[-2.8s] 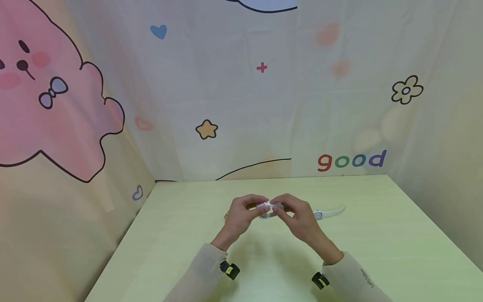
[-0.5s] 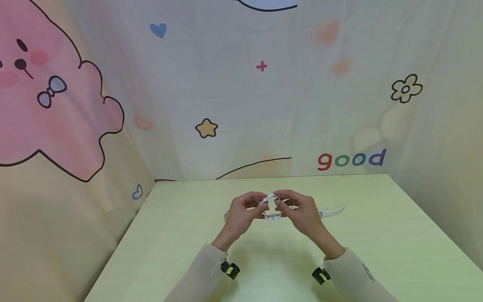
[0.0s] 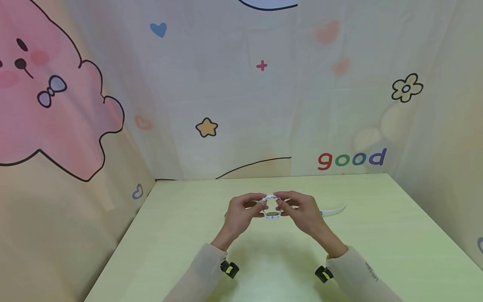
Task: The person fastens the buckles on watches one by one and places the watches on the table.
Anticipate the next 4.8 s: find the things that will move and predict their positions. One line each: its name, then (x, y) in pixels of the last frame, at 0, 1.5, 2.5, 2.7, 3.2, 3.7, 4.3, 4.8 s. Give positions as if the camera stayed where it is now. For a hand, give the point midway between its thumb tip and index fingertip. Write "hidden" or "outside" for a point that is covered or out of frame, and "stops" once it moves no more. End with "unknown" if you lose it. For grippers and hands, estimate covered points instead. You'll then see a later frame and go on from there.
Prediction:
white square-faced watch: (272, 208) (273, 203) (267, 199) (266, 200) (267, 203) (269, 207) (267, 212) (267, 212)
left hand: (268, 197) (267, 193) (262, 189) (261, 190) (262, 194) (263, 198) (263, 200) (260, 194)

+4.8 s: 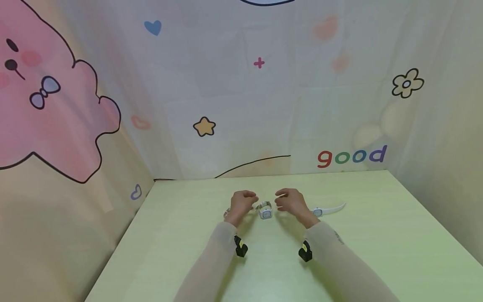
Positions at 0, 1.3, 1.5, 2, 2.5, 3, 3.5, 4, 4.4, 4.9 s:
white square-faced watch: (318, 212) (318, 212) (318, 212) (318, 212) (318, 212) (316, 212) (317, 211) (307, 214) (302, 216) (307, 214)
left hand: (259, 193) (283, 190) (286, 190) (292, 194) (292, 198) (297, 201) (300, 202) (298, 207) (297, 208) (302, 205)
right hand: (276, 195) (309, 192) (314, 193) (323, 196) (328, 200) (331, 204) (331, 206) (327, 207) (310, 205) (305, 204)

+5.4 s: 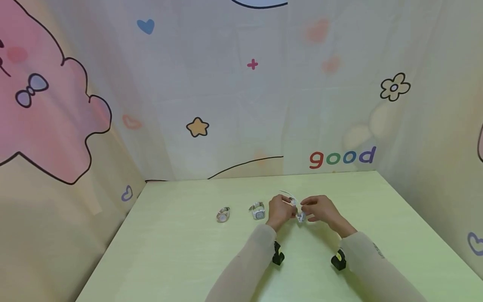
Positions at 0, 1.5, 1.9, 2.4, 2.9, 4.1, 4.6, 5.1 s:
white square-faced watch: (300, 214) (297, 207) (293, 206) (285, 204) (279, 202) (274, 205) (269, 206) (269, 206)
left hand: (293, 202) (292, 183) (287, 182) (274, 180) (265, 176) (268, 178) stops
right hand: (300, 202) (300, 179) (297, 179) (288, 178) (282, 181) (273, 185) (270, 190) (271, 191)

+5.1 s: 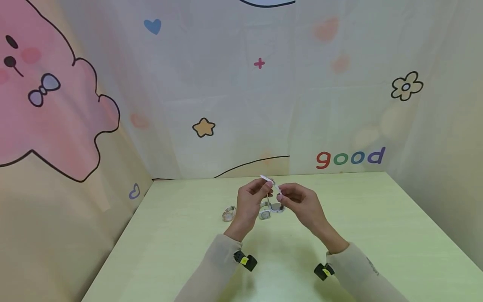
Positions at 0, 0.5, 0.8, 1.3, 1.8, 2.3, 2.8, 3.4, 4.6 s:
left hand: (273, 180) (274, 180) (274, 182) (275, 183) (276, 186) (276, 188) stops

